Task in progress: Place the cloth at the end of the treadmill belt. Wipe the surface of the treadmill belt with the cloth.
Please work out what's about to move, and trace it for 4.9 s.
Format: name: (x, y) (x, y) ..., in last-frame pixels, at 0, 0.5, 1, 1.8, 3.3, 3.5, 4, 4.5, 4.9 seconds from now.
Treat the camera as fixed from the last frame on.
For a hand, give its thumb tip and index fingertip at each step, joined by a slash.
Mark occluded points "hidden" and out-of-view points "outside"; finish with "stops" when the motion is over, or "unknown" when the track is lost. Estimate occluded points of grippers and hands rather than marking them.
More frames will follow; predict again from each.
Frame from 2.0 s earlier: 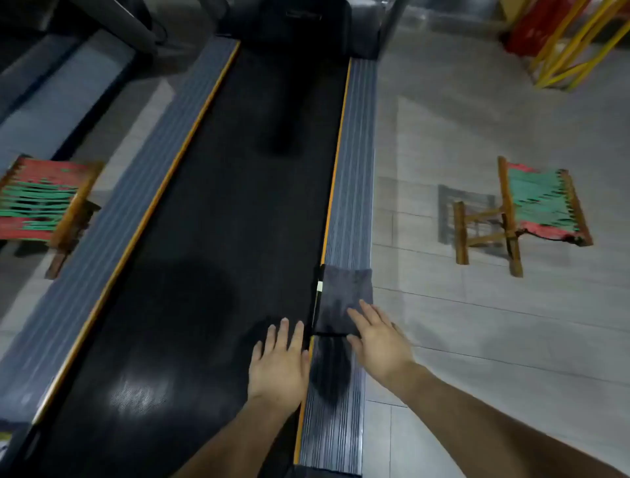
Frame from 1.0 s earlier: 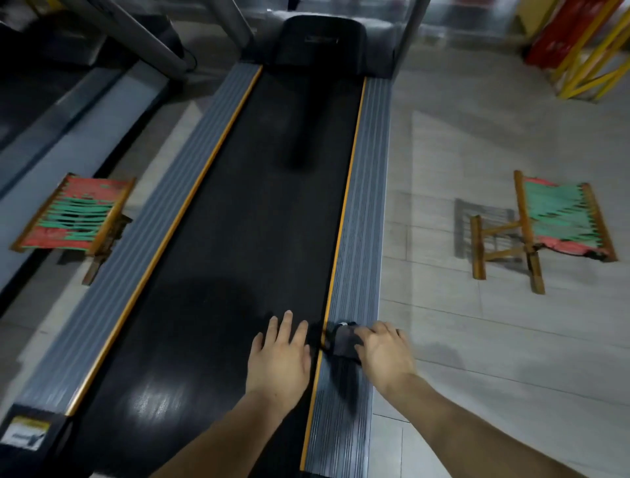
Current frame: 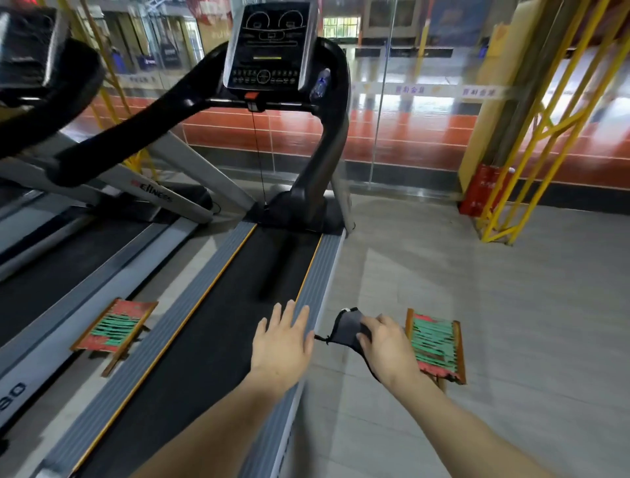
dark gray cloth: (350, 332) (381, 245) (360, 210) (331, 199) (324, 254) (328, 253) (302, 252) (273, 232) (268, 247)
left hand: (310, 328)/(303, 303) (348, 250)/(340, 235) (342, 228)/(334, 231) (329, 204)/(316, 202) (320, 261)/(309, 257) (324, 264)/(313, 261) (299, 271)/(289, 268) (269, 258)/(261, 256) (265, 254)/(257, 251)
right hand: (361, 333)/(359, 325) (390, 243)/(388, 240) (367, 207)/(365, 206) (336, 196)/(332, 194) (327, 251)/(324, 249) (331, 249)/(328, 248) (304, 250)/(303, 248) (275, 232)/(275, 230) (269, 244)/(265, 242)

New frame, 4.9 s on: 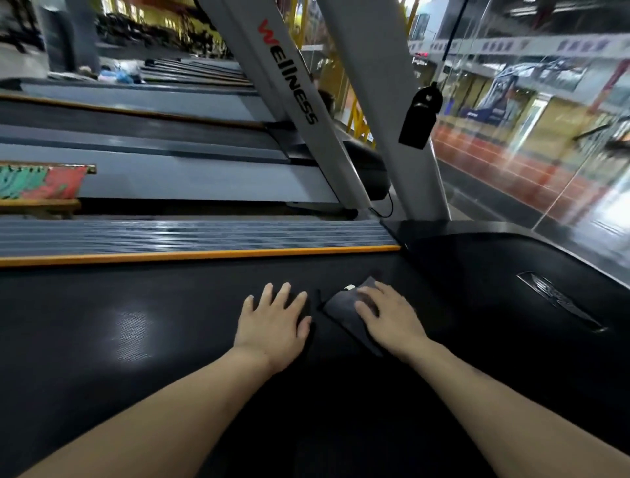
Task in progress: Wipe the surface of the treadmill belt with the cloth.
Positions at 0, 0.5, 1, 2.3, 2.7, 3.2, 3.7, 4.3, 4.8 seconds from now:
dark gray cloth: (354, 311) (381, 281) (372, 264) (381, 263) (315, 266) (394, 263) (408, 268) (400, 274) (341, 291)
left hand: (308, 315)/(305, 290) (313, 307)/(312, 285) (309, 302)/(293, 274) (280, 295)/(275, 273) (279, 294)/(268, 271) (278, 296)/(275, 274) (294, 305)/(290, 278) stops
right hand: (358, 303)/(360, 291) (365, 284)/(373, 270) (356, 267)/(362, 258) (383, 268)/(385, 259) (315, 271)/(317, 266) (390, 266)/(393, 263) (404, 275)/(405, 267) (397, 283)/(397, 274) (340, 303)/(339, 286)

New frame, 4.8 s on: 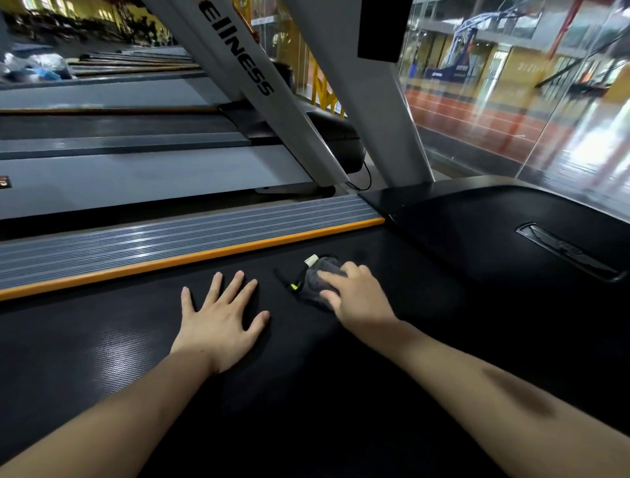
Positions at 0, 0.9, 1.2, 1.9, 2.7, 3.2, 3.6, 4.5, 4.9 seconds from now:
dark gray cloth: (323, 281) (414, 261) (337, 297) (349, 308) (354, 318) (362, 333) (453, 291) (410, 351) (499, 327)
left hand: (265, 309)/(253, 275) (291, 339)/(286, 303) (291, 337)/(280, 302) (289, 338)/(285, 303) (288, 337)/(283, 301) (289, 338)/(283, 302) (289, 337)/(283, 302) (327, 415)/(308, 367) (319, 432)/(303, 373)
right hand: (323, 296)/(320, 276) (416, 272)/(423, 258) (343, 307)/(350, 293) (358, 323)/(366, 303) (367, 334)/(368, 311) (379, 352)/(377, 321) (466, 306)/(470, 289) (412, 375)/(422, 347) (506, 344)/(507, 329)

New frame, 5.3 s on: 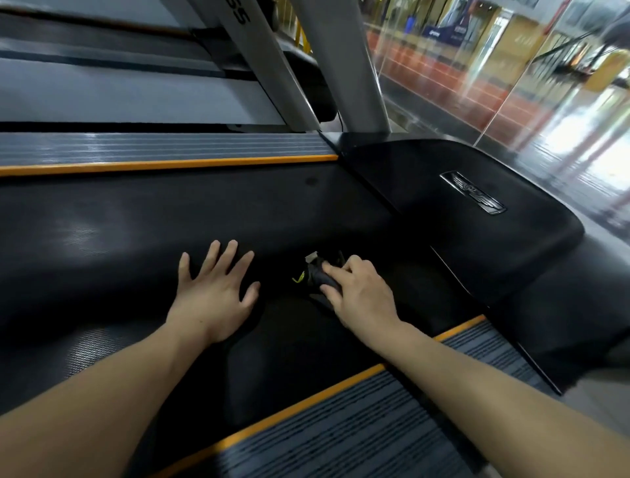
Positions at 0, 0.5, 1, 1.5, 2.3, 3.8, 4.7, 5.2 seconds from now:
dark gray cloth: (322, 276) (360, 270) (414, 261) (417, 267) (434, 283) (271, 230) (167, 185) (225, 181)
left hand: (257, 280)/(249, 248) (258, 280)/(248, 249) (258, 280)/(248, 249) (255, 305)/(254, 271) (253, 320)/(251, 284) (169, 266)/(164, 237) (72, 212)/(85, 192) (75, 214)/(84, 191)
right hand: (323, 288)/(325, 265) (362, 281)/(367, 266) (416, 271)/(423, 257) (415, 281)/(423, 269) (438, 286)/(450, 281) (276, 228)/(284, 220) (169, 186)/(177, 181) (218, 181)/(236, 182)

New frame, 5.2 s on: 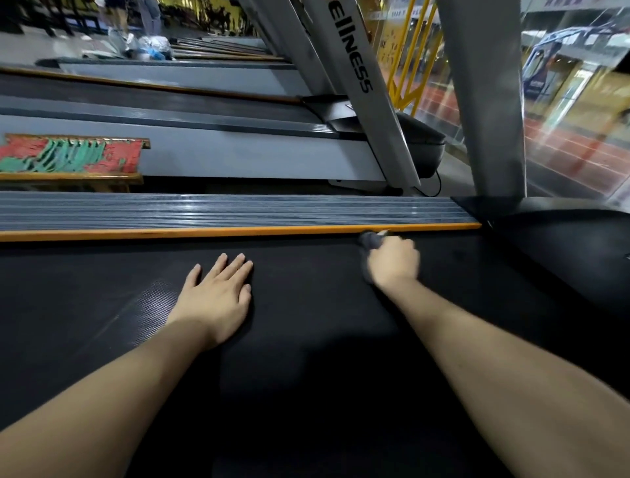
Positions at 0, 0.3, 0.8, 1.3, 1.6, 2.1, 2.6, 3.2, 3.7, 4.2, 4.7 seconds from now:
dark gray cloth: (373, 249) (312, 256) (309, 248) (413, 257) (266, 271) (397, 269) (431, 280) (357, 292) (287, 319) (412, 311) (451, 323)
left hand: (245, 281)/(250, 255) (242, 280)/(243, 257) (243, 279)/(238, 254) (241, 278)/(237, 255) (240, 279)/(234, 256) (241, 279)/(238, 256) (243, 304)/(240, 275) (243, 313)/(236, 281) (244, 316)/(236, 282) (246, 314)/(237, 281) (256, 342)/(244, 305)
right hand: (369, 249)/(382, 251) (319, 257)/(319, 254) (312, 257)/(323, 257) (417, 262)/(425, 259) (270, 283)/(272, 272) (395, 278)/(405, 277) (431, 287)/(438, 280) (366, 307)/(369, 298) (290, 331)/(299, 309) (409, 325)/(410, 298) (457, 338)/(450, 310)

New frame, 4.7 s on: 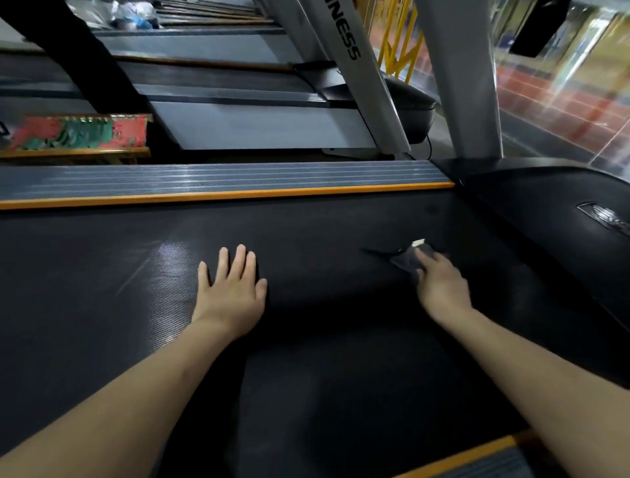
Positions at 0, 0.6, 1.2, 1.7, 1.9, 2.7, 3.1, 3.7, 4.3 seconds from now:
dark gray cloth: (414, 260) (379, 271) (324, 288) (358, 294) (329, 320) (373, 335) (408, 340) (461, 353) (454, 374)
left hand: (259, 276)/(248, 251) (263, 307)/(257, 274) (264, 309)/(257, 277) (267, 309)/(257, 276) (264, 311)/(257, 279) (269, 366)/(264, 325) (268, 370)/(262, 328) (269, 409)/(264, 358) (242, 426)/(245, 379)
right hand: (418, 271)/(414, 251) (390, 289)/(375, 263) (337, 309)/(318, 278) (359, 322)/(349, 293) (334, 346)/(323, 314) (383, 366)/(365, 331) (403, 366)/(397, 326) (466, 361)/(457, 330) (470, 386)/(449, 356)

